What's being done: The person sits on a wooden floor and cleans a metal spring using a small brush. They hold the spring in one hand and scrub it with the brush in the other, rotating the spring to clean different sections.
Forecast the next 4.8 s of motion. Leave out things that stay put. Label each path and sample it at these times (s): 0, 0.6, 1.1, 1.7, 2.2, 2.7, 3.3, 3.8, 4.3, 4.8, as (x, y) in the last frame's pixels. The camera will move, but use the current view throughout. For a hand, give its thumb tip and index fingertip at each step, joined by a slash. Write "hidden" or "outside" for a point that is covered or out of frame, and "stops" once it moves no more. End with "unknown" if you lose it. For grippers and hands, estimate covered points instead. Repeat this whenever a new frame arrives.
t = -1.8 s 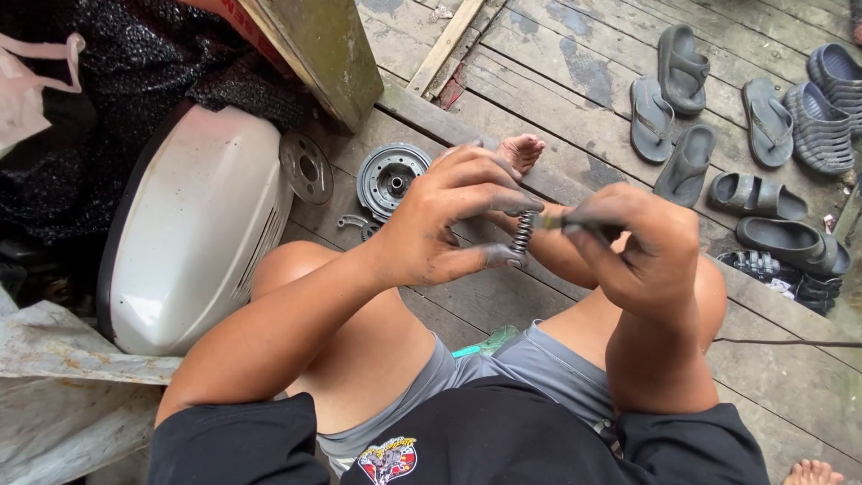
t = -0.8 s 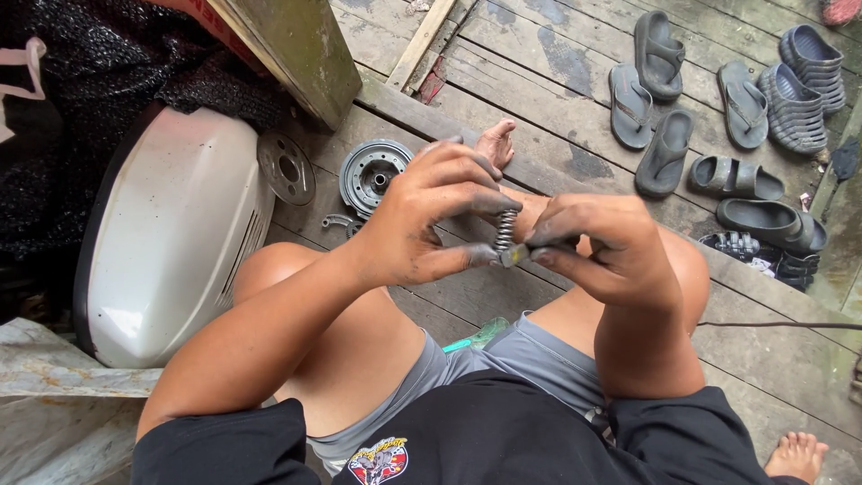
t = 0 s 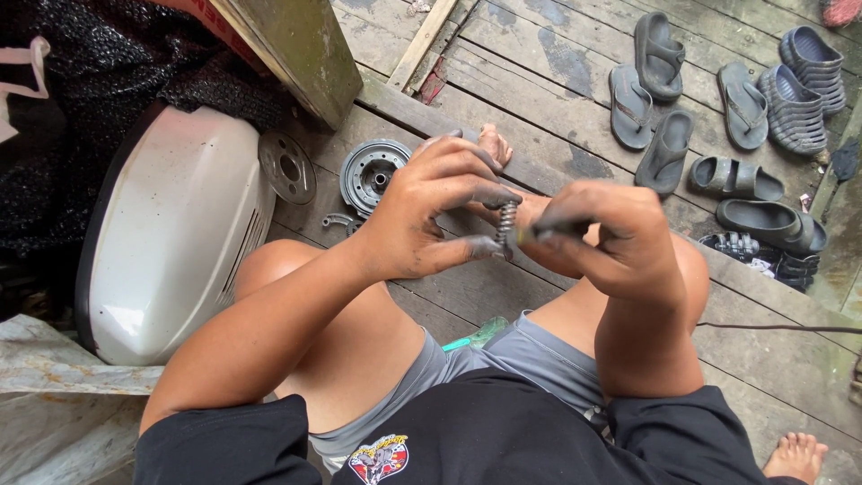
small metal coil spring: (505, 225) (502, 222) (503, 217) (504, 224) (503, 222) (504, 215) (531, 232) (472, 194) (408, 170) (438, 178)
small cleaning brush: (541, 232) (537, 231) (542, 202) (535, 239) (535, 236) (545, 203) (575, 231) (542, 198) (452, 177) (498, 179)
left hand: (508, 243)/(512, 201) (504, 238)/(508, 198) (506, 232)/(505, 194) (502, 243)/(507, 201) (505, 245)/(507, 203) (511, 234)/(511, 189) (532, 273)/(538, 210) (477, 229)/(478, 165) (419, 199)/(416, 140) (432, 207)/(449, 149)
right hand: (538, 225)/(541, 232) (528, 229)/(535, 227) (536, 202)/(540, 199) (524, 240)/(532, 240) (526, 236)/(529, 231) (539, 208)/(544, 199) (568, 234)/(578, 217) (526, 203)/(543, 183) (445, 183)/(458, 168) (486, 190)/(496, 171)

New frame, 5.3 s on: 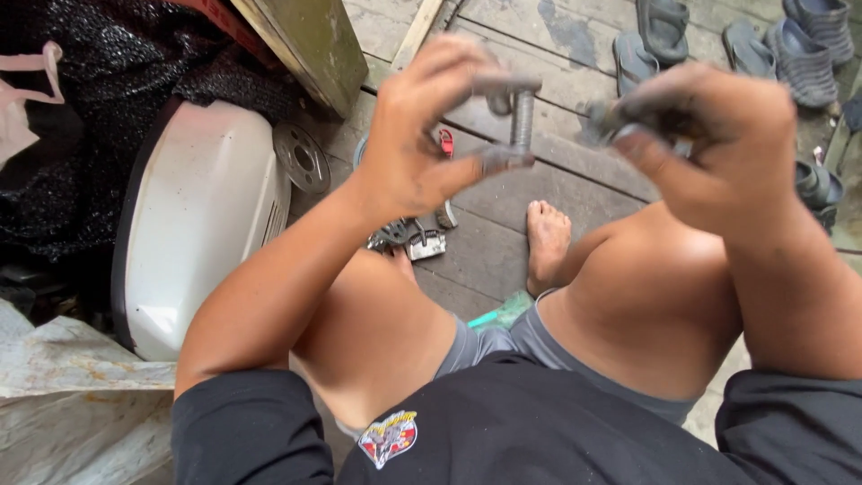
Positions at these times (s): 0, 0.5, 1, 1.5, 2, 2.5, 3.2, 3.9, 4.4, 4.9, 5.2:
small metal coil spring: (521, 124) (607, 267) (550, 202) (530, 141) (491, 153) (461, 153) (482, 165) (506, 189) (512, 192) (503, 186) (507, 184)
small cleaning brush: (622, 124) (719, 154) (587, 190) (569, 149) (534, 133) (501, 133) (518, 164) (545, 184) (545, 177) (539, 170) (543, 193)
left hand: (535, 159)/(534, 89) (612, 308)/(622, 233) (556, 232)/(552, 175) (540, 173)/(543, 114) (499, 183)/(492, 136) (468, 177)/(464, 130) (487, 191)/(485, 146) (509, 211)/(511, 164) (513, 216)/(514, 169) (505, 210)/(505, 162) (508, 208)/(510, 165)
right hand: (615, 127)/(625, 110) (718, 170)/(731, 157) (574, 191)/(573, 182) (563, 150)/(561, 139) (534, 137)/(532, 130) (490, 137)/(499, 132) (519, 159)/(519, 159) (542, 177)/(542, 173) (541, 173)/(543, 171) (543, 167)/(542, 164) (537, 193)/(541, 184)

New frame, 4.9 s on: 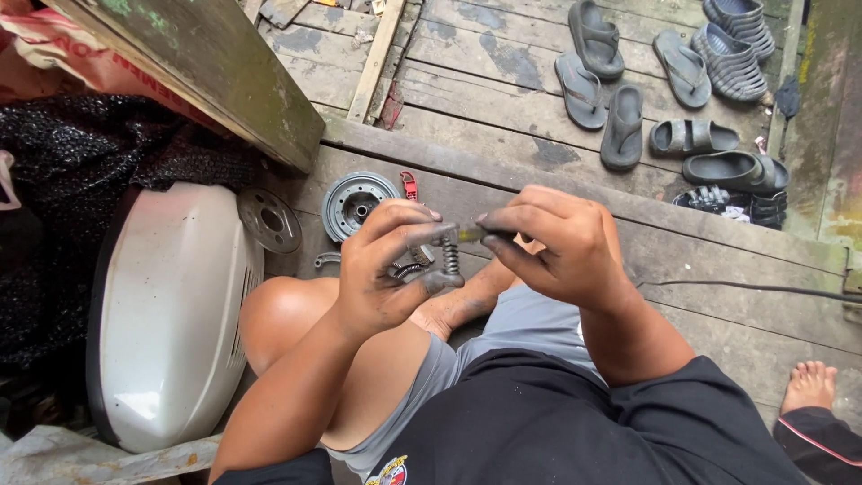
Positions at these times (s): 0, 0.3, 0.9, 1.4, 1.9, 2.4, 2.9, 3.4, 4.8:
small cleaning brush: (482, 233) (491, 251) (488, 243) (493, 267) (486, 247) (481, 234) (483, 236) (484, 261) (471, 261)
right hand: (485, 230)/(484, 227) (485, 252)/(487, 244) (479, 240)/(481, 238) (479, 267)/(481, 263) (478, 248)/(481, 244) (480, 232)/(481, 228) (476, 234)/(473, 230) (475, 259)/(480, 254) (472, 258)/(474, 251)

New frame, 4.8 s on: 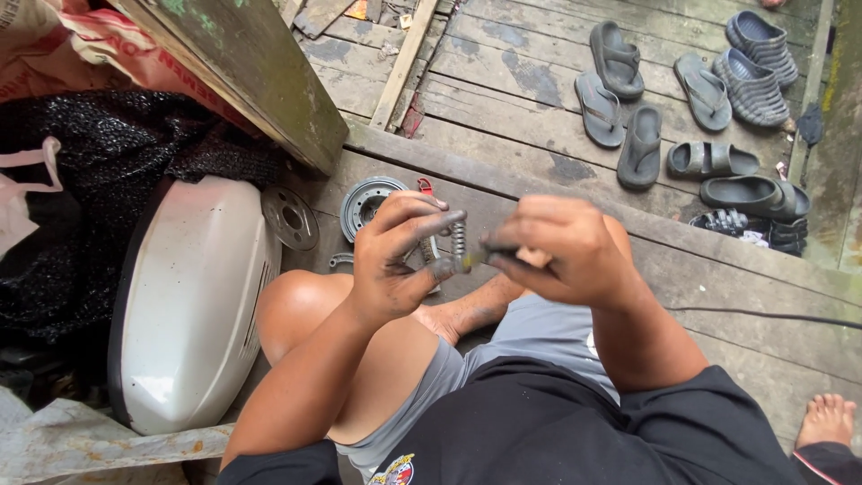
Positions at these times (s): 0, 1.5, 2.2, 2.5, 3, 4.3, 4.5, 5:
small metal coil spring: (458, 241) (465, 247) (475, 250) (481, 251) (467, 246) (459, 241) (454, 241) (452, 241)
small cleaning brush: (485, 256) (500, 247) (520, 215) (506, 234) (501, 239) (492, 252) (490, 244) (487, 251)
left hand: (464, 265)/(457, 218) (471, 275)/(465, 226) (482, 273)/(475, 227) (488, 268)/(483, 230) (473, 263)/(464, 225) (467, 262)/(457, 226) stops
right hand: (485, 253)/(488, 246) (491, 249)/(494, 239) (503, 234)/(505, 225) (484, 251)/(474, 244) (510, 248)/(498, 231) (478, 251)/(487, 247) (479, 243)/(484, 238) (480, 253)/(483, 244)

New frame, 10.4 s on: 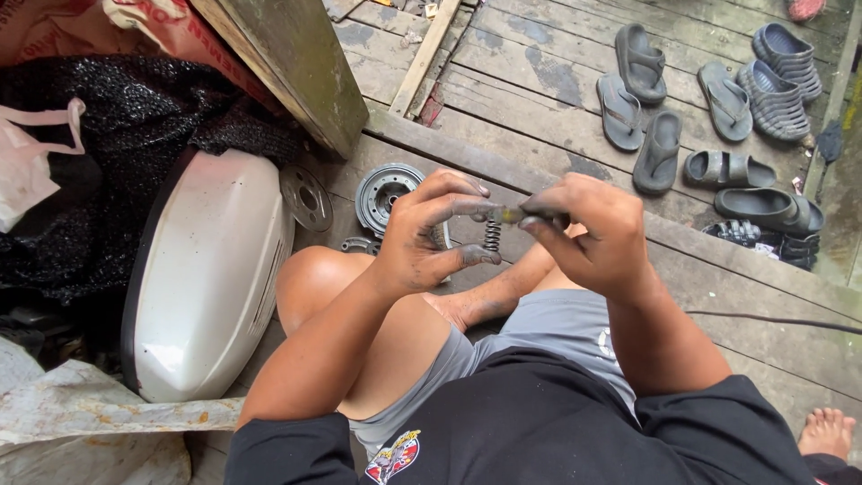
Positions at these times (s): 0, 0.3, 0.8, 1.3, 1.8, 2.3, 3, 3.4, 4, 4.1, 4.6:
small cleaning brush: (525, 216) (516, 251) (527, 242) (530, 227) (522, 255) (534, 234) (530, 235) (529, 233) (528, 230) (525, 250) (526, 236)
right hand: (524, 218)/(524, 211) (510, 247)/(516, 238) (516, 241)/(516, 229) (523, 227)/(524, 217) (514, 252)/(525, 249) (520, 232)/(518, 221) (517, 237)/(518, 224) (517, 234)/(519, 227) (517, 233)/(517, 224) (510, 250)/(515, 245) (511, 237)/(517, 229)

